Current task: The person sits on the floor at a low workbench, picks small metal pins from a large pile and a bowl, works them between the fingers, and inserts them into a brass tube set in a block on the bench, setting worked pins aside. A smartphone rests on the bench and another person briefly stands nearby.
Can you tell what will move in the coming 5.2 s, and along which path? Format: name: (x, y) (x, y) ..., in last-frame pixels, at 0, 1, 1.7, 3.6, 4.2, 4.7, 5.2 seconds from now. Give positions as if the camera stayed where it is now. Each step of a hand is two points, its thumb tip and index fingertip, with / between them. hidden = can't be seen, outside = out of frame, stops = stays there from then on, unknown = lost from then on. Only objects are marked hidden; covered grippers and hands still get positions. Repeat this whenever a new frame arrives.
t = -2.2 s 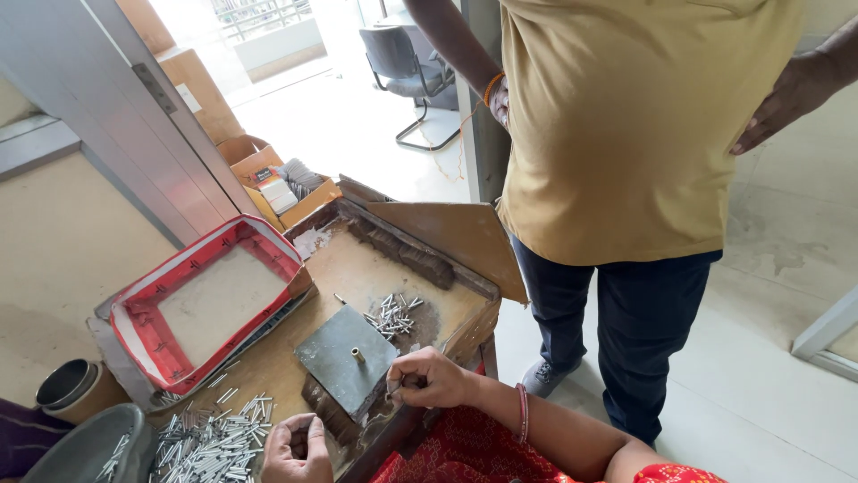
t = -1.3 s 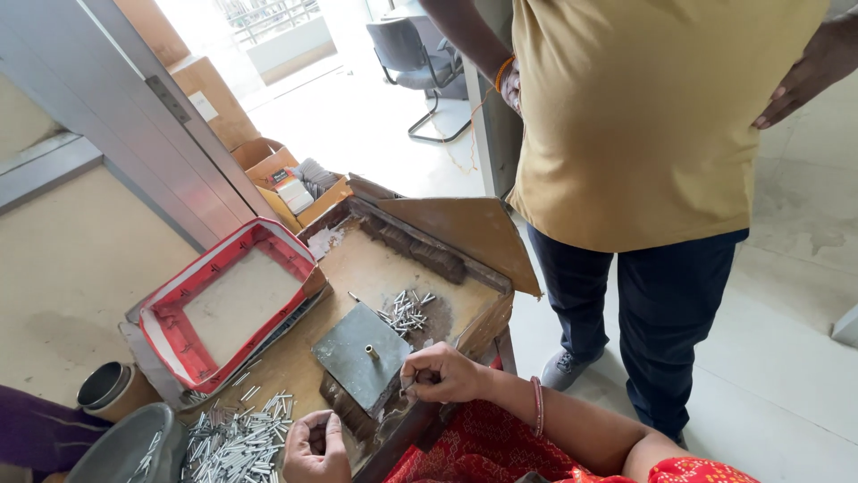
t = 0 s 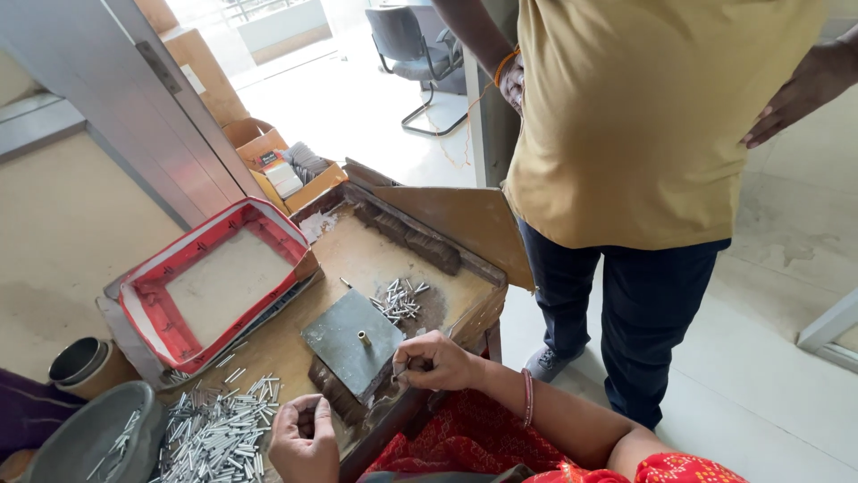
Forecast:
small translucent grey plastic scrap: (398, 369) (396, 364) hidden hidden (373, 425) (365, 426) (368, 417)
left hand: (321, 399)/(316, 399) (316, 396)/(310, 395) (334, 380)/(380, 349) (361, 468)/(352, 450) (363, 435)/(358, 427) (358, 436)/(353, 435) (302, 466)/(296, 472)
right hand: (403, 381)/(405, 379) (403, 377)/(403, 374) (400, 383)/(392, 366) (396, 392)/(395, 385) (384, 425)/(385, 428) (375, 431)/(368, 419) (339, 437)/(327, 426)

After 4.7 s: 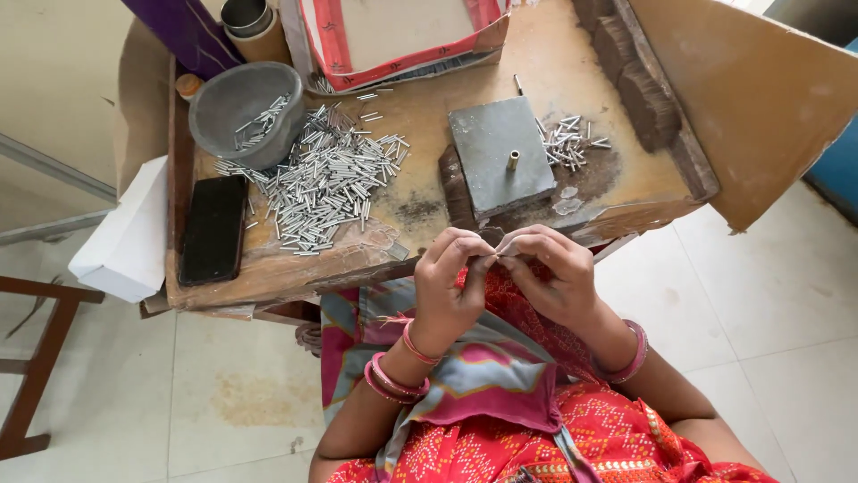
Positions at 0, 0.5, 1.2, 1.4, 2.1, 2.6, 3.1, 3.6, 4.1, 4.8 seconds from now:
small silver metal pin: hidden hidden hidden hidden (485, 240) (492, 248) (498, 256) (498, 257) (502, 260) (505, 263)
small translucent grey plastic scrap: (501, 250) (502, 240) (503, 228) (504, 227) (495, 231) (492, 248) (513, 248) (511, 251) (511, 253) (521, 258)
left hand: (488, 254)/(487, 251) (418, 242)/(412, 245) (376, 221)/(370, 213) (358, 222)/(348, 217) (478, 245)/(479, 237) (485, 266)/(489, 254) (495, 264)/(484, 259) (495, 264)/(483, 261) (496, 263)/(487, 258) (500, 266)/(491, 261)
right hand: (505, 259)/(509, 246) (463, 238)/(458, 222) (504, 237)/(504, 231) (506, 234)/(506, 229) (503, 241)/(495, 240) (509, 258)/(498, 248) (521, 257)/(520, 252) (515, 259)/(514, 253) (515, 264)/(513, 241) (516, 262)/(522, 255)

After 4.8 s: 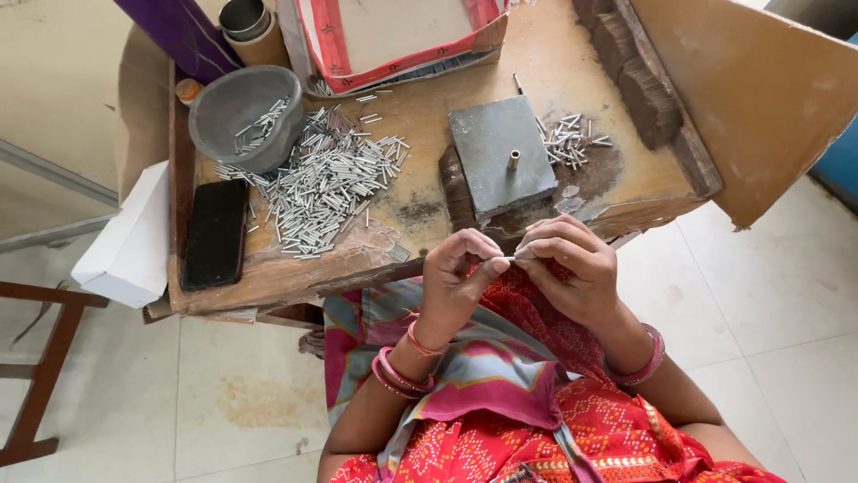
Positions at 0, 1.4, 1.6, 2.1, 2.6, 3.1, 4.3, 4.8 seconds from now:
small translucent grey plastic scrap: (524, 254) hidden hidden hidden hidden hidden hidden (503, 240)
left hand: (504, 262)/(494, 257) (456, 169)/(446, 147) (460, 172)/(450, 161) (416, 145)/(436, 131) (411, 125)/(439, 120) (445, 197)/(442, 181) (438, 206)/(439, 171) (491, 243)/(493, 239)
right hand: (520, 258)/(525, 250) (564, 153)/(574, 145) (561, 162)/(567, 158) (470, 227)/(462, 211) (461, 185)/(458, 173) (460, 190)/(458, 180) (490, 246)/(491, 238) (509, 249)/(500, 246)

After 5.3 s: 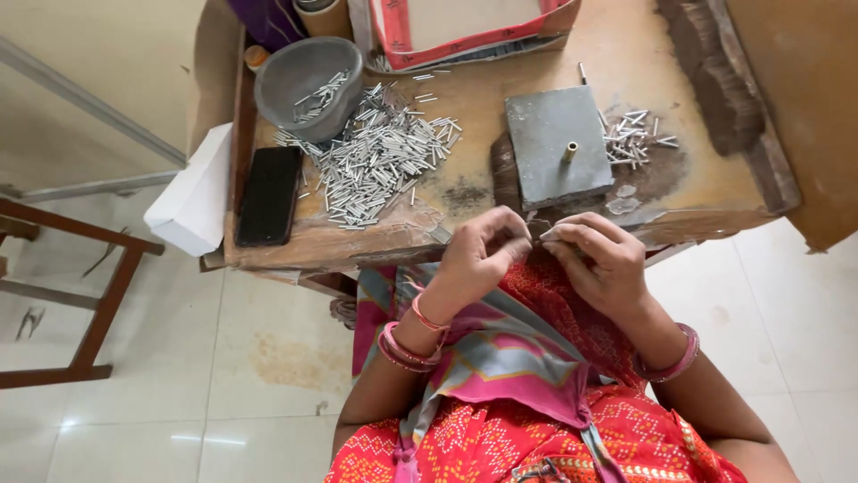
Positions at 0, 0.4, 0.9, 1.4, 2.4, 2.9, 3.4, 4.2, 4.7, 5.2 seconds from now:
small silver metal pin: hidden hidden (563, 222) (565, 228) (569, 240) (574, 241) (578, 246) (579, 247) hidden hidden
small translucent grey plastic scrap: (548, 233) (580, 207) (571, 216) (567, 232) (583, 236) (590, 233) (588, 240) (595, 242) (593, 211) (608, 166)
left hand: (515, 233)/(513, 230) (420, 198)/(421, 191) (559, 226)/(566, 214) (557, 243)/(564, 234) (561, 249)/(550, 244) (565, 246)/(556, 240) (571, 250)/(561, 245) (577, 251)/(565, 247) (570, 215)/(559, 218) (515, 159)/(507, 147)
right hand: (552, 243)/(555, 232) (577, 215)/(583, 209) (582, 221)/(572, 222) (576, 249)/(566, 234) (586, 247)/(589, 238) (591, 248)/(594, 222) (590, 250)/(596, 240) (591, 249)/(601, 244) (587, 214)/(594, 206) (597, 172)/(603, 167)

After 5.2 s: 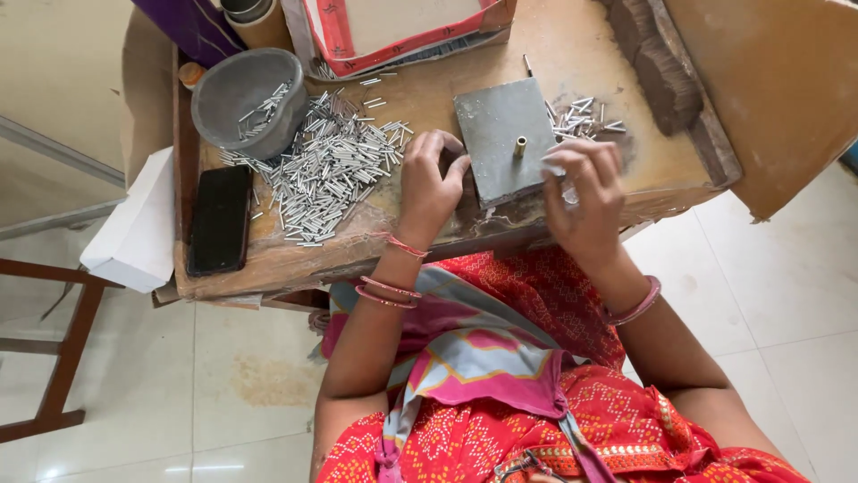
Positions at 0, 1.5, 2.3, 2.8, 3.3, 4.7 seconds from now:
small translucent grey plastic scrap: (554, 161) hidden (496, 216) (518, 212) (521, 209) (512, 219)
left hand: (467, 161)/(457, 150) (453, 200)/(450, 193) (487, 220)/(481, 218) (486, 356)/(526, 265) outside/(583, 471) (494, 224)/(500, 218)
right hand: (543, 167)/(549, 162) (466, 202)/(463, 191) (498, 236)/(501, 217) (520, 226)/(520, 212) (520, 218)/(520, 213) (514, 230)/(511, 227)

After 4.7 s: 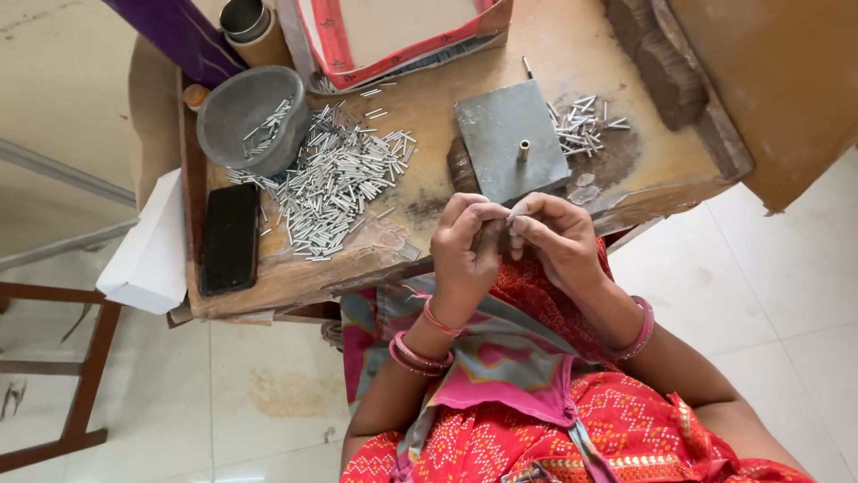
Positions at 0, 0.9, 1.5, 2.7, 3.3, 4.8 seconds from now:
small silver metal pin: hidden (517, 232) (527, 238) (529, 238) (529, 236) (535, 235)
small translucent grey plastic scrap: (516, 213) (535, 228) (543, 229) (541, 231) (547, 229) (550, 226)
left hand: (497, 220)/(502, 213) (513, 242)/(520, 240) (521, 245)/(508, 241) (522, 243)/(514, 237) (523, 240)/(513, 236) (533, 237)/(519, 238)
right hand: (518, 224)/(515, 222) (545, 243)/(534, 236) (552, 238)/(547, 229) (546, 240)/(542, 227) (540, 243)/(547, 228) (546, 237)/(550, 232)

